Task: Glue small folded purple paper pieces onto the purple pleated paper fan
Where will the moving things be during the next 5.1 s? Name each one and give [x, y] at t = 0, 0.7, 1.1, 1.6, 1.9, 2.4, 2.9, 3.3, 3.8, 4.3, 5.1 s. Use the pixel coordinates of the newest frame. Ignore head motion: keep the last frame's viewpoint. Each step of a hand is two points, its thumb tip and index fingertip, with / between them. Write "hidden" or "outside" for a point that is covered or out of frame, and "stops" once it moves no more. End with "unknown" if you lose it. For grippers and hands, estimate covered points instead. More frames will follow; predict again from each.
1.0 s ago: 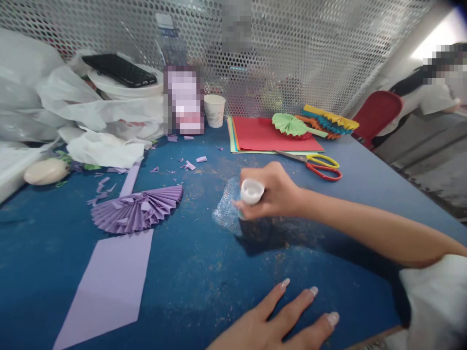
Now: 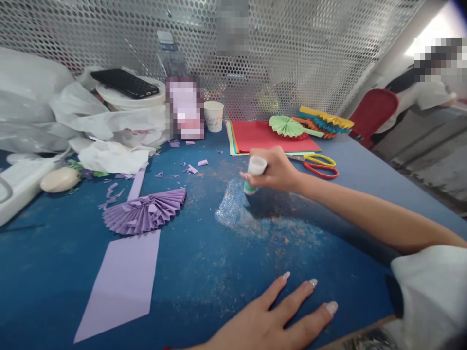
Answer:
green and white glue stick: [254, 175] [319, 152] [303, 172] [296, 250] [84, 308] outside hidden hidden hidden hidden outside
white tissue: [114, 157] [114, 157] [114, 157] [114, 157] [114, 157] [103, 162] [136, 201] [230, 243] outside outside outside
left hand: [310, 340]/[333, 317] outside [305, 220]/[291, 197] unknown
right hand: [238, 187]/[256, 185] [311, 144]/[317, 152] [316, 160]/[309, 180] [314, 221]/[300, 255] [139, 312]/[161, 258] [78, 168]/[85, 153] [11, 225]/[44, 212] unknown

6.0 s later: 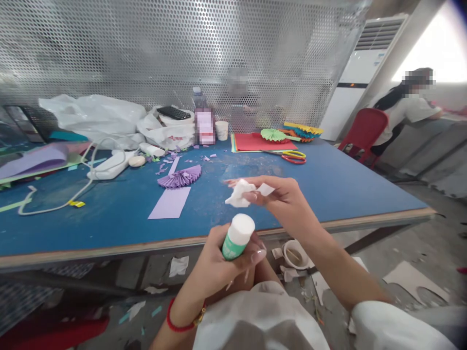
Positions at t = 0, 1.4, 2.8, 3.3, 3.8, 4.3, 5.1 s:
green and white glue stick: [237, 238] [238, 225] [238, 217] [240, 220] [238, 219] [235, 215] [252, 207]
white tissue: [244, 193] [255, 204] [258, 204] [259, 204] [257, 207] [255, 204] [260, 200]
left hand: [263, 250]/[257, 249] [250, 229]/[246, 228] [239, 218]/[233, 219] [243, 223]/[239, 218] [245, 222]/[237, 215] [235, 221]/[231, 199] [242, 212]/[243, 190]
right hand: [244, 195]/[238, 193] [255, 204]/[249, 199] [261, 204]/[254, 200] [261, 204]/[255, 198] [257, 207]/[252, 201] [255, 205]/[252, 199] [260, 203]/[259, 200]

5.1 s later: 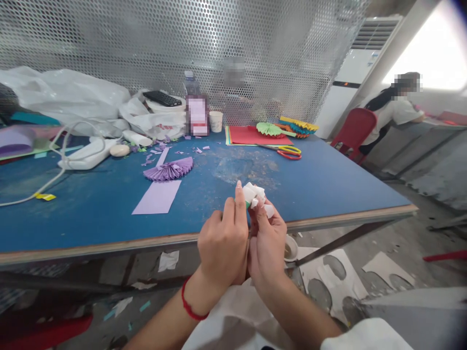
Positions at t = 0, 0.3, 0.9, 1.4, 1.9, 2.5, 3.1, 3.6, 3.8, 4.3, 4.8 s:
green and white glue stick: [247, 203] [232, 207] [226, 190] [222, 226] [242, 244] [242, 245] [231, 240] [234, 243] [235, 253] [235, 244] [242, 243]
white tissue: [255, 195] [258, 194] [257, 192] [278, 195] [268, 199] [264, 212] [263, 218] [265, 219] [270, 225] [321, 219] [275, 226]
left hand: [236, 208]/[238, 185] [238, 204]/[245, 183] [226, 193]/[241, 175] [239, 232]/[228, 211] [248, 262]/[248, 241] [250, 258]/[246, 246] [245, 246]/[240, 236] [247, 247]/[242, 239] [252, 247]/[244, 249] [250, 242]/[241, 245] [259, 243]/[248, 247]
right hand: [256, 199]/[255, 195] [256, 196]/[258, 196] [257, 190]/[263, 190] [286, 188]/[281, 184] [278, 196]/[277, 197] [270, 210]/[276, 213] [267, 215]/[269, 218] [266, 219]/[269, 219] [275, 222]/[273, 220] [335, 216]/[337, 218] [281, 232]/[281, 232]

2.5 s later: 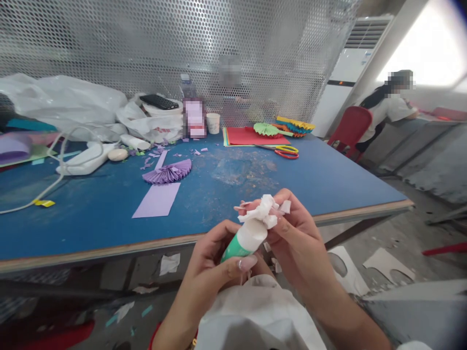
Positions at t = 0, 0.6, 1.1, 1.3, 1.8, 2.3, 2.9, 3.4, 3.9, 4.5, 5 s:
green and white glue stick: [242, 244] [231, 240] [234, 243] [236, 252] [235, 243] [243, 243] [240, 243] [226, 235] [240, 236] [210, 200] [205, 192]
white tissue: [263, 211] [262, 217] [264, 218] [269, 224] [318, 215] [274, 224] [345, 194] [319, 247] hidden hidden hidden
left hand: [250, 256]/[246, 245] [245, 245]/[240, 235] [248, 246]/[242, 238] [252, 246]/[245, 248] [250, 240]/[241, 244] [258, 241]/[249, 246] [258, 244]/[247, 247] [233, 232]/[236, 225] [256, 238]/[247, 224] [215, 201]/[216, 188] [210, 193]/[208, 187]
right hand: [269, 209]/[275, 211] [266, 214]/[268, 216] [265, 217]/[268, 218] [273, 220]/[272, 218] [332, 213]/[334, 214] [280, 230]/[280, 230] [333, 193]/[354, 201] [317, 249]/[316, 247] [251, 265]/[258, 235] [225, 205]/[218, 213] [202, 219]/[204, 205]

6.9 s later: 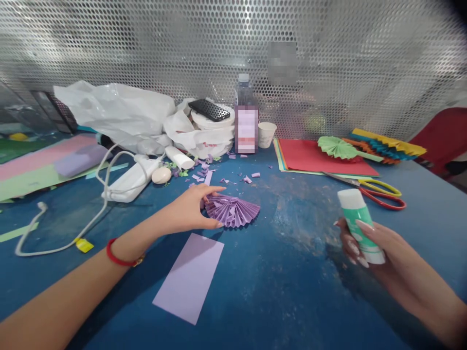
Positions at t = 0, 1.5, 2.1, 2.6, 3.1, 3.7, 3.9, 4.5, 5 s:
green and white glue stick: [360, 227] [357, 233] [355, 233] [355, 233] [355, 234] [356, 234] [355, 234] [357, 235] [359, 234]
purple pleated paper fan: [232, 211] [238, 203] [243, 193] [244, 184] stops
small folded purple paper piece: hidden hidden [254, 229] [254, 229] [254, 229] [254, 229] [254, 229] [254, 230] [260, 243]
left hand: [222, 222]/[225, 189] [223, 207]/[222, 197] [223, 198]/[221, 191] [223, 196]/[222, 191] [222, 196]/[223, 193] [225, 197]/[224, 195] [226, 198]/[224, 196] [247, 231]/[251, 225] [256, 240]/[262, 244]
right hand: [351, 222]/[339, 227] [348, 230]/[331, 232] [346, 227]/[331, 230] [342, 231]/[335, 234] [346, 228]/[332, 233] [343, 231]/[336, 234] [342, 234]/[332, 234] [346, 232]/[335, 234] [352, 230]/[332, 235]

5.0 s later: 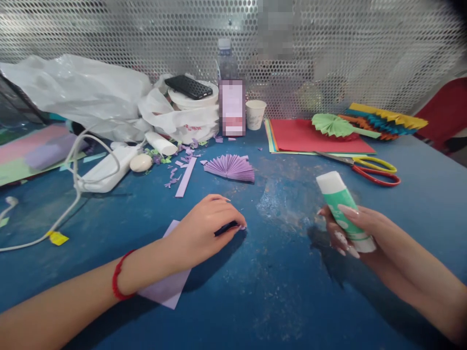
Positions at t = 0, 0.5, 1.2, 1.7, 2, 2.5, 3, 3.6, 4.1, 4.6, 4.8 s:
green and white glue stick: [345, 212] [346, 210] [348, 198] [256, 177] [243, 211] [238, 217] [238, 218] [235, 217] [236, 218] [237, 222] [240, 223]
small folded purple paper piece: [243, 227] [242, 229] [241, 226] [240, 231] [237, 234] stops
left hand: [239, 225]/[245, 229] [238, 229]/[241, 229] [231, 225]/[242, 223] [228, 230]/[238, 232] [225, 232]/[231, 234] [226, 234]/[225, 237] [226, 235]/[226, 237] [225, 234]/[223, 237] [226, 234]/[226, 237] [226, 235]/[229, 236] [225, 236]/[230, 236]
right hand: [337, 208]/[318, 215] [339, 203]/[321, 215] [355, 196]/[327, 194] [234, 183]/[261, 184] [232, 237]/[242, 222] [228, 244]/[241, 226] [227, 244]/[240, 228] [224, 242]/[241, 226] [224, 242]/[240, 227] [227, 246]/[240, 231] [229, 252]/[241, 237]

